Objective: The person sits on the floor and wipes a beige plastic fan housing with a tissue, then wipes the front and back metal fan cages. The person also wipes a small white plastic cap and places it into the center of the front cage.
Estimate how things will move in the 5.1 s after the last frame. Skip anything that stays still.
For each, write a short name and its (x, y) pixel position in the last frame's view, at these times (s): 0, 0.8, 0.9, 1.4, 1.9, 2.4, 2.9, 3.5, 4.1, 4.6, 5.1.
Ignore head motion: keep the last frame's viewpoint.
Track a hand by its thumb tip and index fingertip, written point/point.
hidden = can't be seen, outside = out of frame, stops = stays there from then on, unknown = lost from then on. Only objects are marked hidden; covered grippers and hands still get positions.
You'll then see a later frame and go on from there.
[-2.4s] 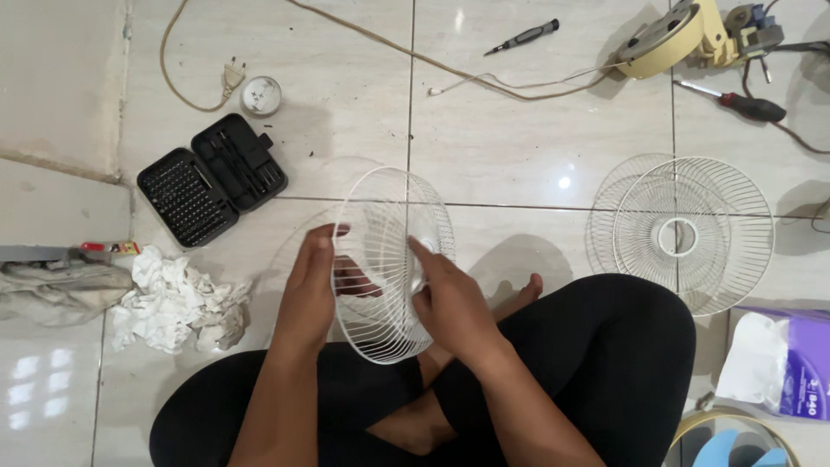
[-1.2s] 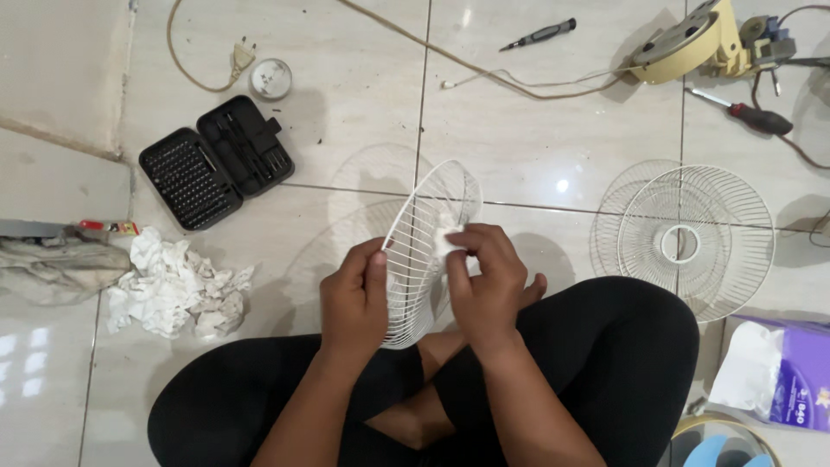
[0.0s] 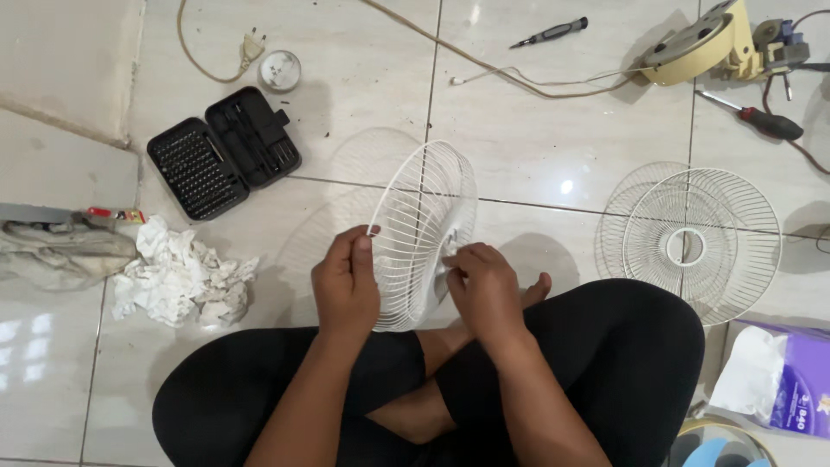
white wire fan cage with wide hub ring: (423, 239) (413, 251) (413, 251) (410, 254) (428, 233) (488, 274) (503, 265) (518, 243) (504, 187) (470, 164) (826, 370)
crumpled white tissue: (450, 253) (505, 246) (498, 239) (478, 224) (507, 236) (644, 277) (579, 291) (596, 274) (668, 291) (503, 322) outside
left hand: (366, 240)/(375, 233) (333, 225)/(352, 236) (337, 220)/(353, 235) (329, 234)/(342, 244) (313, 226)/(338, 235) (306, 232)/(341, 242) (341, 219)/(369, 233) (371, 192)/(393, 217) (322, 176)/(356, 186) (351, 166)/(378, 180) outside/(762, 460)
right hand: (453, 265)/(448, 252) (515, 243)/(516, 221) (502, 241)/(505, 222) (471, 222)/(470, 218) (533, 240)/(529, 231) (703, 271)/(688, 259) (635, 251)/(581, 237) (663, 259)/(602, 238) (672, 296)/(701, 282) (522, 298)/(500, 283) (724, 455)/(714, 406)

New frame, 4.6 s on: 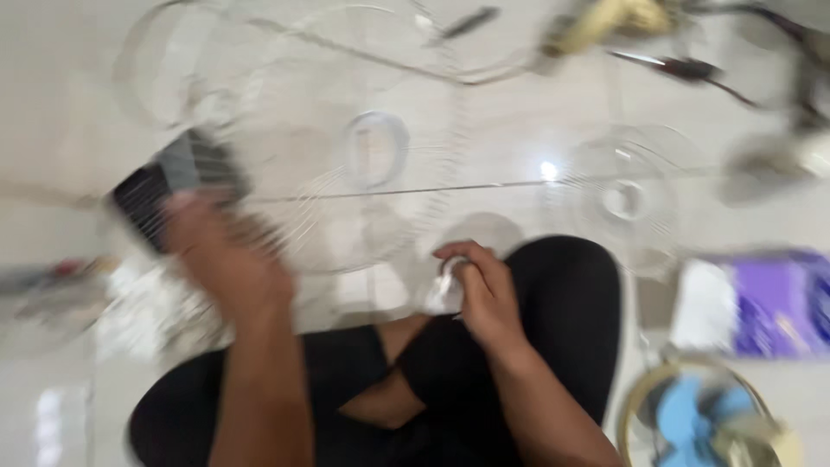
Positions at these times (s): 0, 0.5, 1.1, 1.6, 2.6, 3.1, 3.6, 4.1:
white wire fan cage with wide hub ring: (350, 143) (696, 265) (764, 226) (721, 267) (809, 317) stops
white wire fan cage with handle: (628, 198) (628, 198) (628, 198) (628, 198) (669, 188) (620, 79) (192, 207) (157, 217)
crumpled white tissue: (445, 288) (653, 421) (662, 395) (666, 380) (568, 278) (626, 236) (481, 191) (333, 257)
left hand: (256, 168)/(288, 177) (647, 388)/(660, 361) (637, 264)/(623, 198) (679, 275)/(647, 210) (456, 204)/(477, 201) (416, 238)/(393, 149) (299, 269)/(259, 222) (335, 289)/(297, 227)
right hand: (458, 262)/(436, 252) (674, 372)/(667, 330) (706, 419)/(689, 413) (704, 364)/(712, 345) (597, 258)/(591, 251) (646, 195)/(638, 183) (492, 189)/(486, 133) (348, 270)/(335, 262)

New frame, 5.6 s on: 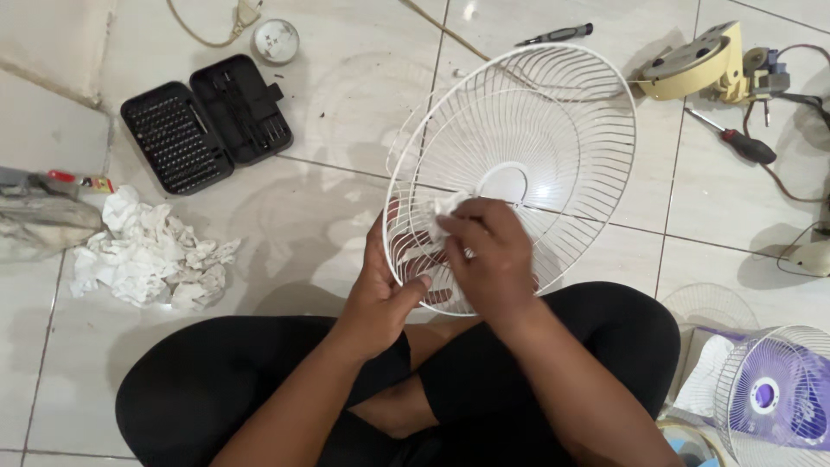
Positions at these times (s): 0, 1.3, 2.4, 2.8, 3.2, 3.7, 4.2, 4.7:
white wire fan cage with handle: (508, 182) (523, 167) (439, 153) (452, 158) (492, 188) (458, 158) (479, 172) (433, 118)
crumpled white tissue: (447, 214) (516, 219) (513, 206) (400, 263) (386, 280) (443, 206) (412, 222) (562, 242)
left hand: (426, 279)/(398, 202) (413, 283)/(393, 206) (344, 213)/(346, 180) (336, 225)/(334, 185) (370, 239)/(374, 205) (372, 245)/(366, 213) (399, 252)/(383, 213) (352, 230)/(358, 185)
right hand: (449, 237)/(444, 227) (532, 231)/(529, 215) (500, 227)/(524, 179) (413, 278)/(406, 274) (390, 287)/(386, 282) (441, 216)/(437, 219) (425, 232)/(420, 224) (615, 188)/(564, 186)

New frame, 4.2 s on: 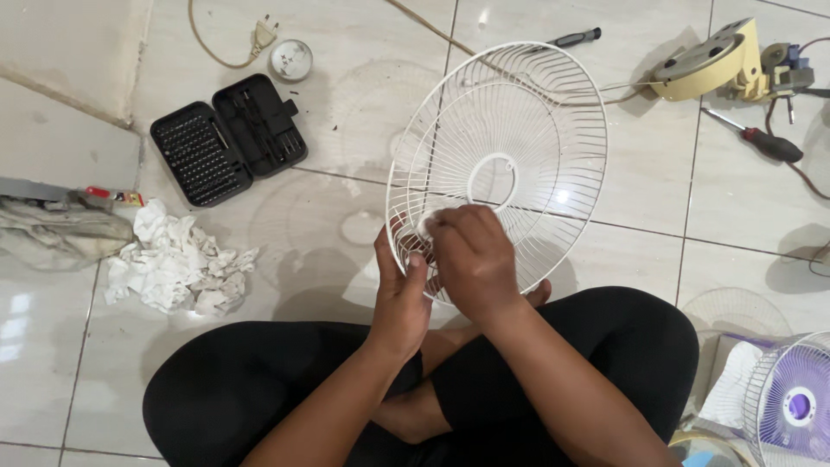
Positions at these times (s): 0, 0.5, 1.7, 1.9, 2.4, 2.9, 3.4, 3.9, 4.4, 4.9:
white wire fan cage with handle: (495, 175) (451, 123) (474, 167) (492, 159) (515, 169) (509, 186) (526, 203) (537, 231) (543, 245) (522, 186)
crumpled white tissue: (429, 224) (580, 247) (423, 259) (457, 216) (439, 238) (441, 230) (443, 222) (526, 160) (510, 204) (497, 241)
left hand: (416, 254)/(400, 216) (370, 231)/(377, 188) (410, 236)/(384, 193) (420, 250)/(395, 206) (436, 259)/(412, 210) (436, 268)/(410, 219) (449, 281)/(428, 230) (455, 302)/(438, 244) (452, 305)/(443, 246) (483, 294)/(483, 248)
right hand: (441, 234)/(436, 226) (635, 192)/(583, 190) (435, 268)/(425, 258) (484, 222)/(474, 210) (454, 235)/(446, 224) (427, 265)/(421, 254) (448, 227)/(444, 211) (527, 180)/(518, 167) (529, 203)/(527, 199) (512, 255)/(517, 209)

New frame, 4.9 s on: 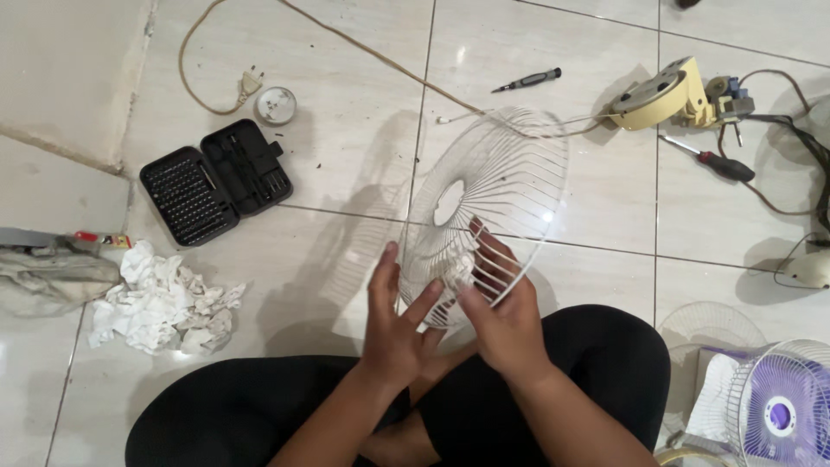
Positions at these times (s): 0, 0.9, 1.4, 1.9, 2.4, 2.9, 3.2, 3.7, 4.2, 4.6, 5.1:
white wire fan cage with handle: (477, 214) (421, 213) (373, 221) (390, 248) (390, 237) (378, 234) (386, 232) (355, 217) (392, 241) (393, 226) (382, 219)
crumpled white tissue: (459, 266) (529, 223) (517, 211) (426, 222) (504, 247) (519, 239) (516, 207) (356, 321) (370, 306) (394, 270) (383, 291)
left hand: (451, 318)/(445, 274) (332, 259)/(334, 253) (297, 255)/(307, 270) (324, 271)/(327, 289) (303, 265)/(312, 275) (283, 269)/(296, 283) (282, 265)/(293, 267) (284, 263)/(298, 284) (320, 280)/(327, 301) (316, 286)/(323, 301) (298, 283)/(308, 298)
right hand: (473, 278)/(475, 235) (562, 204)/(543, 189) (519, 212)/(530, 187) (432, 228)/(431, 224) (492, 234)/(491, 224) (500, 227)/(500, 225) (516, 208)/(511, 201) (354, 343)/(349, 334) (365, 323)/(360, 317) (402, 288)/(399, 279) (396, 309)/(386, 296)

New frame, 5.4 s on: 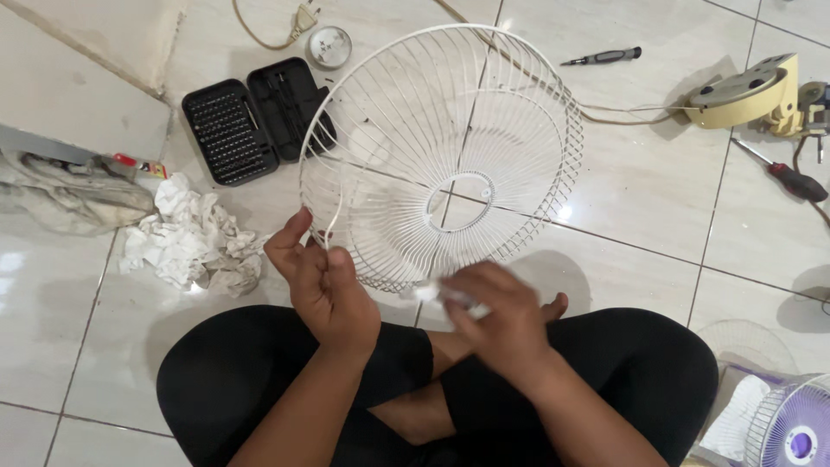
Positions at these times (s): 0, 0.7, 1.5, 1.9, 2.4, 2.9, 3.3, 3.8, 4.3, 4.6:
white wire fan cage with handle: (445, 169) (454, 180) (470, 184) (479, 187) (449, 171) (461, 183) (464, 205) (490, 230) (487, 254) (461, 205)
crumpled white tissue: (444, 294) (446, 264) (473, 251) (475, 247) (520, 251) (490, 261) (551, 240) (580, 210) (577, 204) (498, 254)
left hand: (341, 252)/(349, 273) (364, 276)/(367, 291) (397, 288)/(388, 310) (419, 304)/(401, 322) (334, 269)/(347, 290) (367, 289)/(367, 306) (365, 281)/(365, 308) (411, 298)/(397, 315) (450, 316)/(431, 325) (352, 235)/(364, 242)
right hand: (448, 300)/(442, 284) (461, 262)/(467, 248) (478, 253)/(487, 251) (478, 252)/(487, 255) (522, 251)/(524, 243) (489, 255)/(491, 250) (544, 233)/(550, 226) (569, 227)/(590, 210) (575, 206)/(577, 194) (513, 271)/(498, 247)

